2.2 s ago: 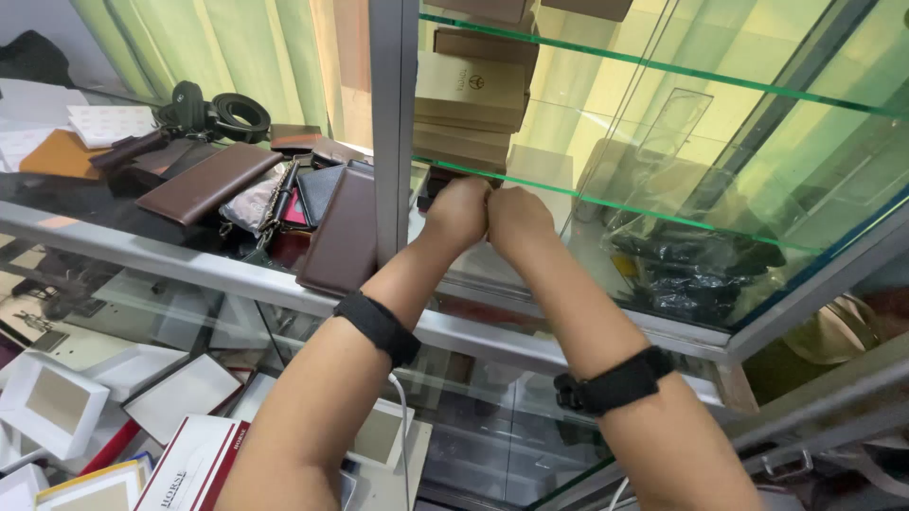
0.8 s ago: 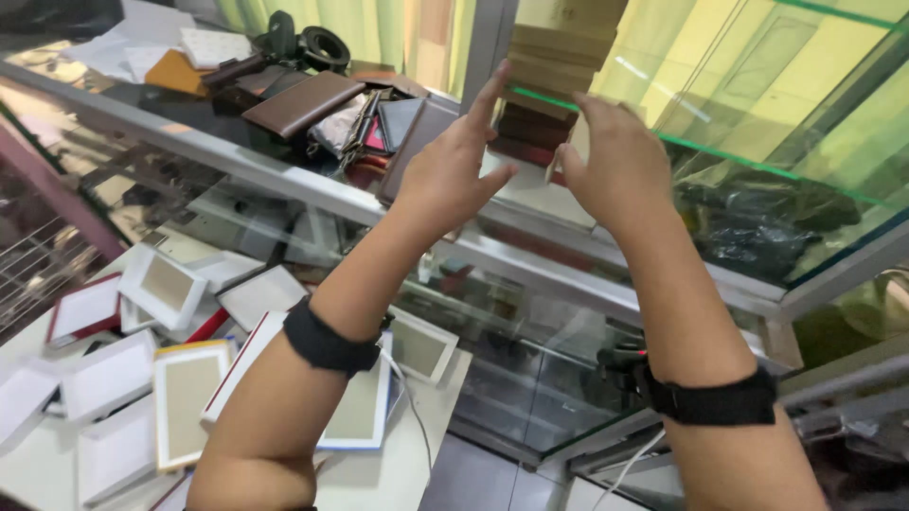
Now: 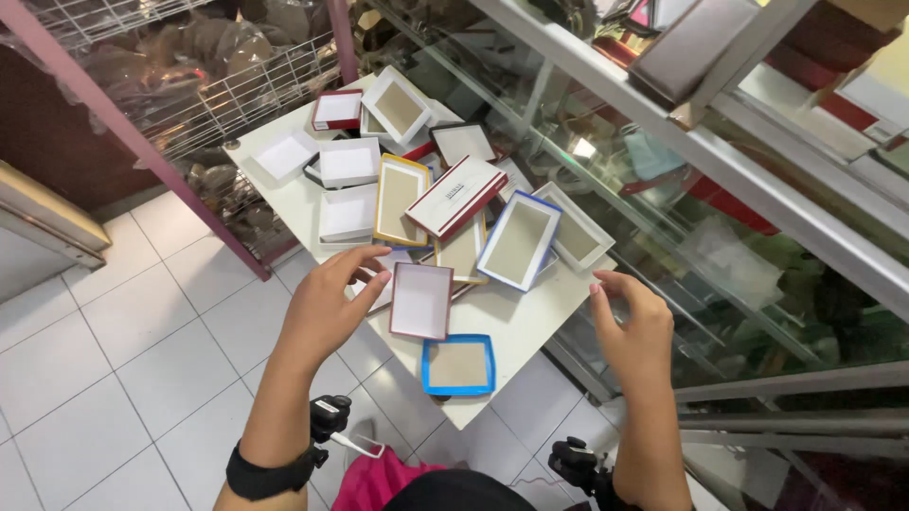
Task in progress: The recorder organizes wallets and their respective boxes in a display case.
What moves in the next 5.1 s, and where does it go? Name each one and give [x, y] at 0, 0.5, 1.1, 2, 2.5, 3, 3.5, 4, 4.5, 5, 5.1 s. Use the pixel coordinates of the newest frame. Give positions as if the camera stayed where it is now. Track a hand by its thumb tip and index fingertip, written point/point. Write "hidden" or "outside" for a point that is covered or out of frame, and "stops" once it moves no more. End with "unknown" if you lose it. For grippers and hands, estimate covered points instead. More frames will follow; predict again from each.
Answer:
small square box base with white interior: hidden hidden hidden [393, 158] [393, 158] [404, 158] [397, 146] [389, 158] [351, 154] [337, 157] [336, 151]
black and red Hush Puppies box lid: [463, 145] [463, 145] [463, 145] [463, 145] [463, 145] [463, 145] [463, 145] [463, 145] [463, 145] [434, 139] [415, 138]
left hand: [389, 280]/[388, 254] [245, 242]/[250, 223] [261, 160]/[272, 147] [280, 117]/[295, 106] [328, 135]/[343, 119] [344, 163]/[361, 151] [343, 168]/[351, 161] [345, 149]/[349, 147] [341, 145]/[356, 142] [334, 140]/[348, 144] [332, 134]/[349, 142]
right hand: [595, 288]/[600, 272] [469, 270]/[481, 256] [428, 190]/[441, 181] [373, 209]/[391, 210] [406, 168]/[425, 174] [415, 168]/[433, 180] [404, 160]/[427, 173] [414, 175]/[421, 179] [405, 166]/[425, 152] [416, 157]/[417, 158] [398, 160]/[399, 160]

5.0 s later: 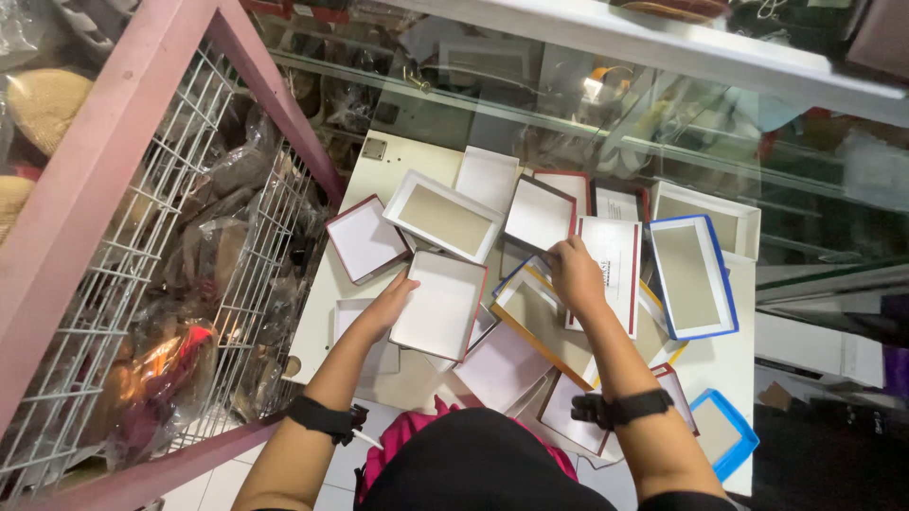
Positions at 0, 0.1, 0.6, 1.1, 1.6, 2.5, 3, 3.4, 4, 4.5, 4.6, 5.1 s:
small square box base with white interior: [439, 304] [435, 299] [437, 286] [444, 298] [454, 295] [462, 263] [458, 268] [455, 271] stops
black and red Hush Puppies box lid: [540, 214] [537, 235] [539, 315] [541, 296] stops
black bifold wallet: hidden hidden hidden hidden hidden outside outside outside [400, 175] [368, 267] [366, 270] [422, 282]
mustard yellow wrapping cloth: hidden hidden hidden hidden outside outside outside outside outside outside outside [448, 149]
left hand: [416, 283]/[415, 267] [412, 279]/[417, 265] [409, 270]/[419, 256] [420, 282]/[419, 260] [437, 285]/[419, 258] [416, 271]/[409, 245] unknown
right hand: [551, 257]/[550, 257] [558, 286]/[557, 284] [561, 371]/[561, 362] [679, 274]/[680, 251] [649, 30]/[650, 12] outside outside outside [399, 54]/[396, 36] outside outside [484, 108]/[491, 91]

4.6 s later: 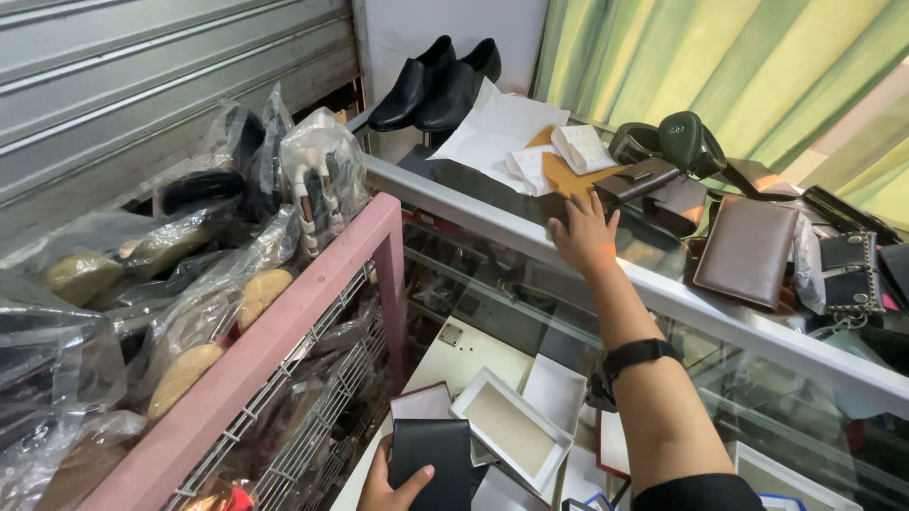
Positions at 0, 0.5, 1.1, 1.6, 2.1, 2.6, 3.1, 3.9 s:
black bifold wallet: [430, 463] [500, 503] outside outside [575, 506] outside outside outside
mustard yellow wrapping cloth: [571, 179] [550, 386] [579, 486] outside [615, 495] outside outside outside
left hand: [427, 464]/[408, 434] outside/[495, 462] outside/[539, 498] outside/[542, 502] outside/[539, 454] outside/[556, 481] outside/[564, 500] outside/[547, 488]
right hand: [554, 222]/[568, 201] [586, 365]/[592, 353] outside/[611, 479] [651, 509]/[624, 491] outside/[614, 483] outside outside outside

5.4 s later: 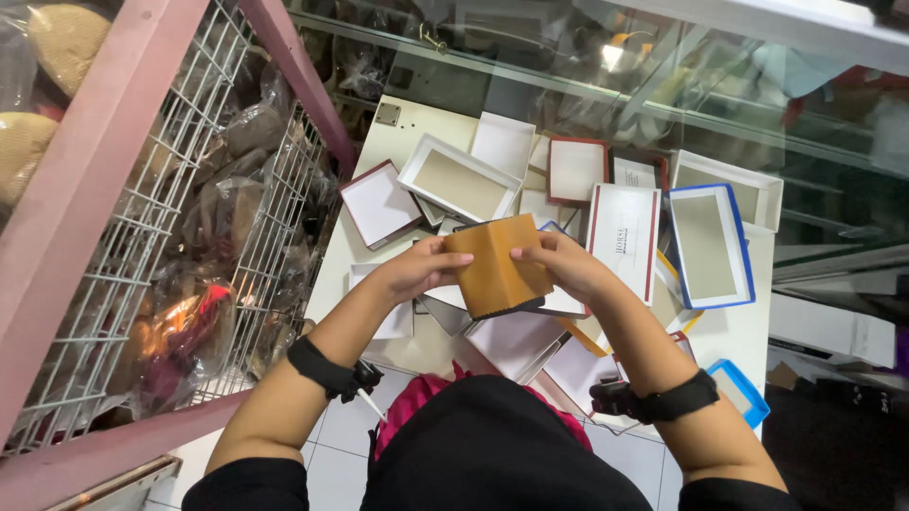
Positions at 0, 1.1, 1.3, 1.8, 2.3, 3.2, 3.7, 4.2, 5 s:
small square box base with white interior: [449, 295] [449, 295] [449, 295] [449, 295] [449, 295] [468, 263] [458, 246] [446, 234] [423, 241]
black and red Hush Puppies box lid: [565, 297] [565, 297] [565, 297] [565, 297] [565, 297] [565, 297] [565, 297] [565, 297] [550, 264]
black bifold wallet: [500, 270] [477, 263] [485, 267] [472, 251] [468, 267] [472, 273] [463, 254] [452, 240] [425, 245]
mustard yellow wrapping cloth: [498, 264] [485, 261] [491, 267] [472, 249] [468, 265] [471, 273] [462, 254] [452, 241] [425, 245]
left hand: [466, 255]/[477, 244] [457, 256]/[462, 245] [461, 255]/[467, 244] [456, 249]/[450, 229] [455, 261]/[446, 244] [457, 279]/[452, 270] [448, 268]/[445, 251] [443, 259]/[440, 252] [399, 236]/[412, 236]
right hand: [519, 249]/[511, 243] [524, 248]/[528, 240] [519, 251]/[522, 240] [506, 250]/[509, 232] [491, 267]/[487, 263] [488, 270]/[505, 264] [493, 246]/[502, 236] [481, 244]/[478, 215] [531, 326]/[530, 283]

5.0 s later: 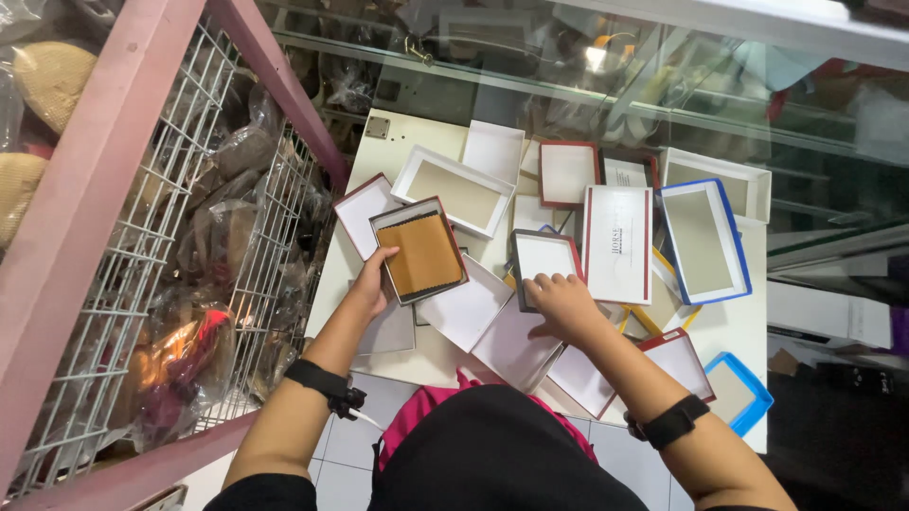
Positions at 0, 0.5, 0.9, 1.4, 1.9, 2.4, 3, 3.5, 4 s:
small square box base with white interior: [419, 251] [455, 253] [481, 251] [529, 315] [543, 361] hidden hidden hidden hidden
black and red Hush Puppies box lid: [547, 265] [584, 232] [551, 237] [614, 350] [615, 398] [582, 364] outside outside outside
black bifold wallet: [420, 254] [454, 253] [469, 250] hidden hidden hidden hidden hidden hidden
mustard yellow wrapping cloth: [420, 254] [454, 254] [467, 252] hidden hidden hidden hidden hidden hidden
left hand: [394, 248]/[407, 247] [423, 234]/[423, 226] [463, 229]/[452, 213] [515, 305]/[494, 247] [528, 337]/[522, 275] [522, 357]/[523, 296] [602, 372]/[609, 345] [819, 425]/[782, 356] outside/[896, 390]
right hand: [532, 328]/[528, 285] [609, 225]/[631, 194] [572, 244]/[578, 227] [582, 294]/[592, 238] [565, 321]/[551, 290] [563, 289]/[558, 296] [683, 367]/[642, 345] [903, 491]/[879, 431] outside

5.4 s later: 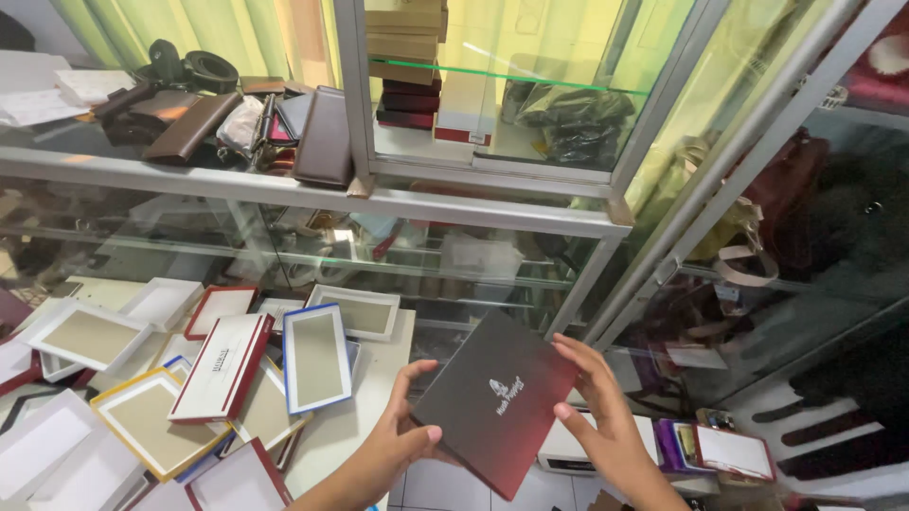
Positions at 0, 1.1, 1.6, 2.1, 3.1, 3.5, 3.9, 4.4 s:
black and red Hush Puppies box lid: [497, 400] [431, 109] [443, 97] [443, 89] [385, 147] [371, 135] [356, 132] [367, 137]
sliding glass cabinet door: [589, 78] [589, 78] [589, 78] [589, 78] [583, 37] [560, 36] [468, 36] [469, 38]
left hand: [436, 428]/[435, 365] [407, 119]/[388, 121] [416, 102]/[404, 106] [414, 98]/[404, 100] [355, 164]/[346, 147] [342, 157]/[330, 137] [327, 157]/[312, 135] [337, 160]/[323, 136]
right hand: [549, 408]/[553, 351] [464, 233]/[459, 212] [451, 169]/[446, 143] [446, 128]/[432, 89] [552, 114]/[630, 67] [532, 121]/[603, 73] [446, 109]/[494, 49] [553, 87]/[621, 63]

